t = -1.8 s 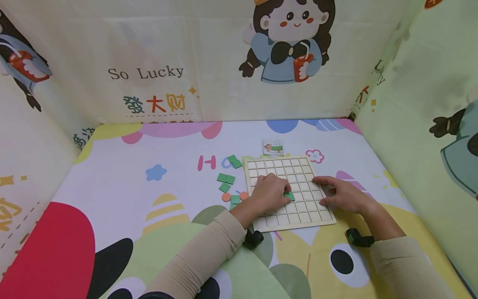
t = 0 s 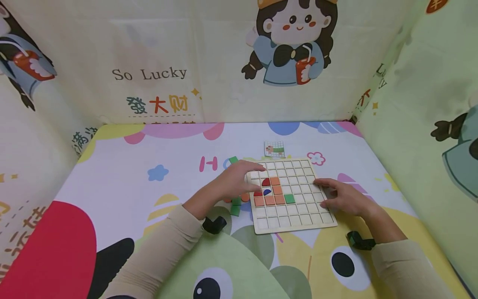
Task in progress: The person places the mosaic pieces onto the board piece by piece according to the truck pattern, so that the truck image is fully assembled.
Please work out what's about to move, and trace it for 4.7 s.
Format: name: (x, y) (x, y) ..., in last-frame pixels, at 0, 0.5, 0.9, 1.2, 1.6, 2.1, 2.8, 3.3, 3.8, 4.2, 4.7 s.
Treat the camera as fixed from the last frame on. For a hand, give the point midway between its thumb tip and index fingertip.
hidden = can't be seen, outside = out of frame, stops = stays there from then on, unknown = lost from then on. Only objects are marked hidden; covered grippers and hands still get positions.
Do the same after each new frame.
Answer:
green square tile: (224, 178) (224, 178) (224, 178) (224, 178) (223, 179) (223, 179) (223, 174) (247, 175) (275, 182) (290, 189) (302, 197)
left hand: (263, 180) (237, 177) (226, 177) (223, 178) (223, 180) (222, 178) (221, 174) (246, 175) (275, 184) (291, 191) (304, 199)

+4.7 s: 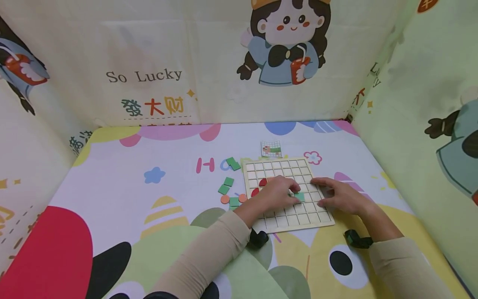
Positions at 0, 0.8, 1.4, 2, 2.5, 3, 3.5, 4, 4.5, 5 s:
left hand: (301, 198) (299, 198) (299, 198) (299, 197) (299, 187) (265, 170) (236, 169) (231, 177) (231, 181) (228, 181)

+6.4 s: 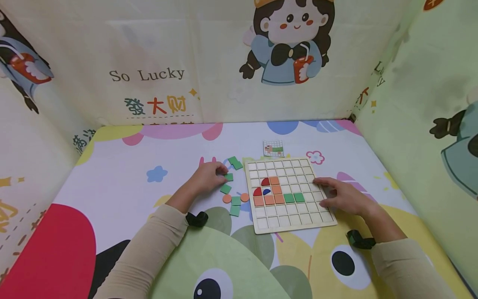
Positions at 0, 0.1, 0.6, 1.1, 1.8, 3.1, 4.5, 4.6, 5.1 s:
green square tile: (229, 177) (229, 177) (244, 175) (265, 179) (294, 188) (309, 197) stops
left hand: (227, 177) (227, 177) (242, 177) (265, 180) (293, 189) (310, 197) (312, 197) (312, 195) (287, 181)

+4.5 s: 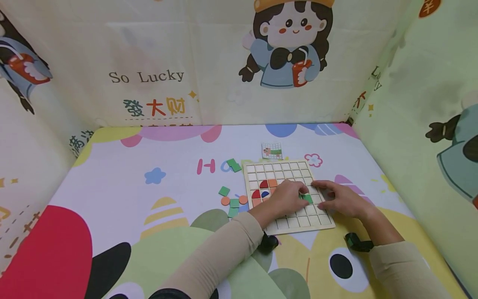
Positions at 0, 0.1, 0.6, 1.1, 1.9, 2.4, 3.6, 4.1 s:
left hand: (310, 199) (310, 198) (286, 183) (258, 182) (232, 198) (232, 202) (233, 204) (237, 198)

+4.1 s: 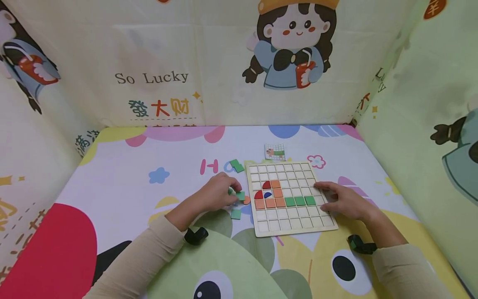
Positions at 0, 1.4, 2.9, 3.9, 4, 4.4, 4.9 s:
green square tile: (240, 196) (290, 194) (317, 197) (321, 199) stops
left hand: (240, 198) (289, 196) (318, 197) (322, 200) stops

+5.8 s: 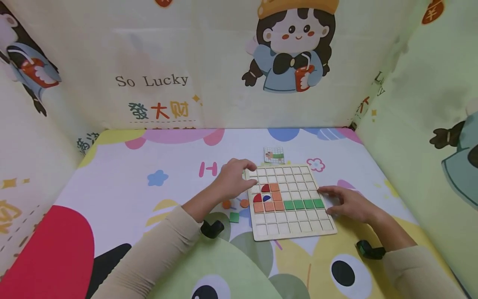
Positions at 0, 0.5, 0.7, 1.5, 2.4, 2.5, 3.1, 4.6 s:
green square tile: (226, 194) (226, 194) (226, 194) (226, 195) (225, 193) (225, 193) (227, 189) (292, 186)
left hand: (257, 176) (223, 183) (220, 187) (222, 194) (222, 192) (222, 193) (224, 190) (290, 186)

